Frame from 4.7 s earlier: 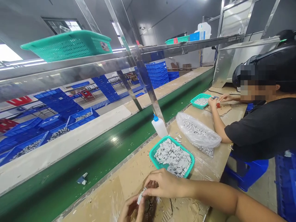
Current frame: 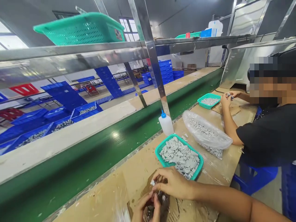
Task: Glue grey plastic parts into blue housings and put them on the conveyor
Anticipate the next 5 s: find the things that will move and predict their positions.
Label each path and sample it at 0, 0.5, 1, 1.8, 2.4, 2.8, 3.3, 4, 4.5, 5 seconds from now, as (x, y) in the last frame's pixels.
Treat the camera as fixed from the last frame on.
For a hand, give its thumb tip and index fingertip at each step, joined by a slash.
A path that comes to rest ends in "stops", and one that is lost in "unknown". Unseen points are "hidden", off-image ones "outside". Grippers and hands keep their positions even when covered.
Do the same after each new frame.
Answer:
grey plastic part: (153, 183) (156, 183) (155, 188) (155, 185) (153, 183) (155, 185) (154, 186) (149, 202) (147, 210) (147, 211)
right hand: (150, 191)/(152, 184) (150, 194)/(152, 183) (152, 198)/(150, 189) (154, 193)/(151, 188) (156, 187)/(151, 184) (157, 188)/(152, 186) (157, 187)/(152, 186) (151, 204)/(150, 196) (156, 208)/(148, 214) (156, 209)/(147, 216)

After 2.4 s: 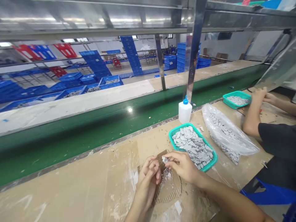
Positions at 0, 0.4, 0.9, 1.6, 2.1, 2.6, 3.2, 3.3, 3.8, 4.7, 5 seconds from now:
grey plastic part: (165, 160) (166, 161) (165, 162) (158, 173) (155, 178) (155, 179) (153, 176) (152, 177) (152, 178) (155, 179) (156, 179)
blue housing: (146, 129) (146, 129) (146, 129) (146, 129) (146, 129) (146, 129) (146, 129) (146, 129) (146, 129) (146, 129) (144, 138)
left hand: (159, 164)/(156, 159) (159, 167)/(156, 162) (157, 167)/(155, 162) (117, 158)/(113, 156) (116, 156)/(117, 151) (117, 159)/(119, 150) (113, 160)/(116, 151) (113, 158)/(116, 151) (116, 155)/(114, 153) (142, 133)/(139, 132) (145, 122)/(142, 121)
right hand: (167, 164)/(162, 160) (168, 165)/(163, 161) (168, 164)/(163, 162) (160, 175)/(159, 168) (162, 180)/(155, 181) (163, 181)/(154, 183) (163, 179)/(151, 180) (163, 179)/(149, 180) (163, 178)/(149, 181) (163, 179)/(154, 182) (164, 178)/(155, 182)

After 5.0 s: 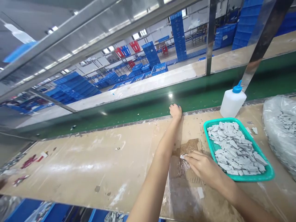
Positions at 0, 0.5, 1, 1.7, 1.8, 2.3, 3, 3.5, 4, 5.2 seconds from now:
grey plastic part: (183, 157) (184, 160) (177, 153) (178, 153) (178, 153) (179, 153) (176, 148) (179, 157) (174, 157) (163, 113)
blue housing: (178, 119) (172, 138) (178, 151) (178, 155) (178, 155) (177, 156) (175, 149) (174, 159) (170, 159) (162, 112)
left hand: (181, 106)/(178, 105) (174, 136)/(174, 132) (184, 154)/(181, 148) (187, 160)/(183, 152) (187, 160)/(183, 152) (187, 161)/(184, 154) (186, 153)/(185, 148) (184, 157)/(187, 158) unknown
right hand: (190, 160)/(182, 159) (191, 158)/(183, 156) (194, 154)/(186, 149) (192, 155)/(184, 152) (193, 155)/(184, 152) (192, 155)/(184, 152) (192, 154)/(185, 146) (187, 168)/(180, 148) (184, 168)/(178, 147) (217, 134)/(215, 136)

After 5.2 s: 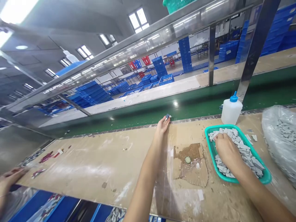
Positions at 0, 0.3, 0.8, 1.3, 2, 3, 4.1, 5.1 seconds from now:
grey plastic part: (168, 116) (165, 118) (111, 126) stops
blue housing: (167, 116) (164, 118) (112, 125) stops
grey plastic part: hidden hidden (209, 139) (211, 136) (207, 134) (183, 158) (182, 157) (186, 150)
blue housing: hidden (206, 109) (206, 109) (206, 109) (195, 115) (153, 148) (158, 146) (177, 151)
left hand: (166, 118)/(166, 116) (163, 119)/(164, 116) (169, 120)/(169, 115) (187, 117)/(188, 114) (194, 117)/(191, 115) (173, 136)/(176, 133) (172, 136)/(176, 133) (188, 158)/(187, 151)
right hand: (218, 139)/(217, 141) (215, 135)/(214, 135) (211, 140)/(208, 139) (212, 138)/(208, 135) (210, 138)/(205, 136) (188, 161)/(185, 160) (189, 160)/(182, 158) (192, 152)/(185, 149)

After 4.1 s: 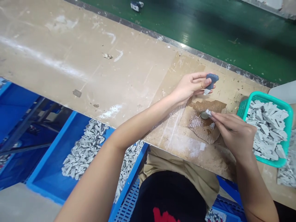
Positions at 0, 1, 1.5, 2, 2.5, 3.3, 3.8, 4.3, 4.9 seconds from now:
grey plastic part: (209, 113) (235, 112) (230, 110) (229, 110) (230, 104) (204, 75) (214, 30) stops
blue housing: (211, 81) (238, 110) (237, 109) (237, 110) (237, 106) (203, 80) (210, 34) stops
grey plastic part: hidden hidden hidden hidden hidden hidden hidden (258, 111) (290, 110)
left hand: (215, 78)/(216, 76) (225, 121)/(223, 111) (230, 120)/(226, 109) (229, 119)/(224, 108) (229, 109)/(223, 95) (197, 76)/(198, 75) (192, 34)/(197, 36) (195, 46)/(199, 39) (259, 64)/(257, 61)
right hand: (214, 120)/(209, 114) (240, 118)/(238, 111) (236, 119)/(231, 110) (233, 119)/(226, 111) (237, 115)/(230, 105) (257, 118)/(248, 110) (252, 124)/(238, 122) (260, 111)/(253, 110) outside/(278, 108)

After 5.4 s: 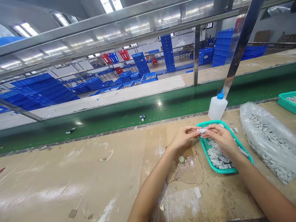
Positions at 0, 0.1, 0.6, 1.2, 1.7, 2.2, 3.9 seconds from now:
grey plastic part: (202, 131) (202, 133) (204, 129) (204, 129) (204, 128) (200, 131) (176, 159)
left hand: (202, 133)/(202, 130) (202, 134)/(202, 130) (193, 124)/(198, 121) (198, 128)/(201, 124) (196, 127)/(200, 124) (176, 122)/(179, 119) (156, 117)/(158, 116)
right hand: (205, 130)/(204, 130) (203, 132)/(204, 132) (206, 130)/(204, 127) (207, 132)/(205, 127) (207, 130)/(206, 127) (199, 136)/(199, 130) (184, 161)/(177, 160)

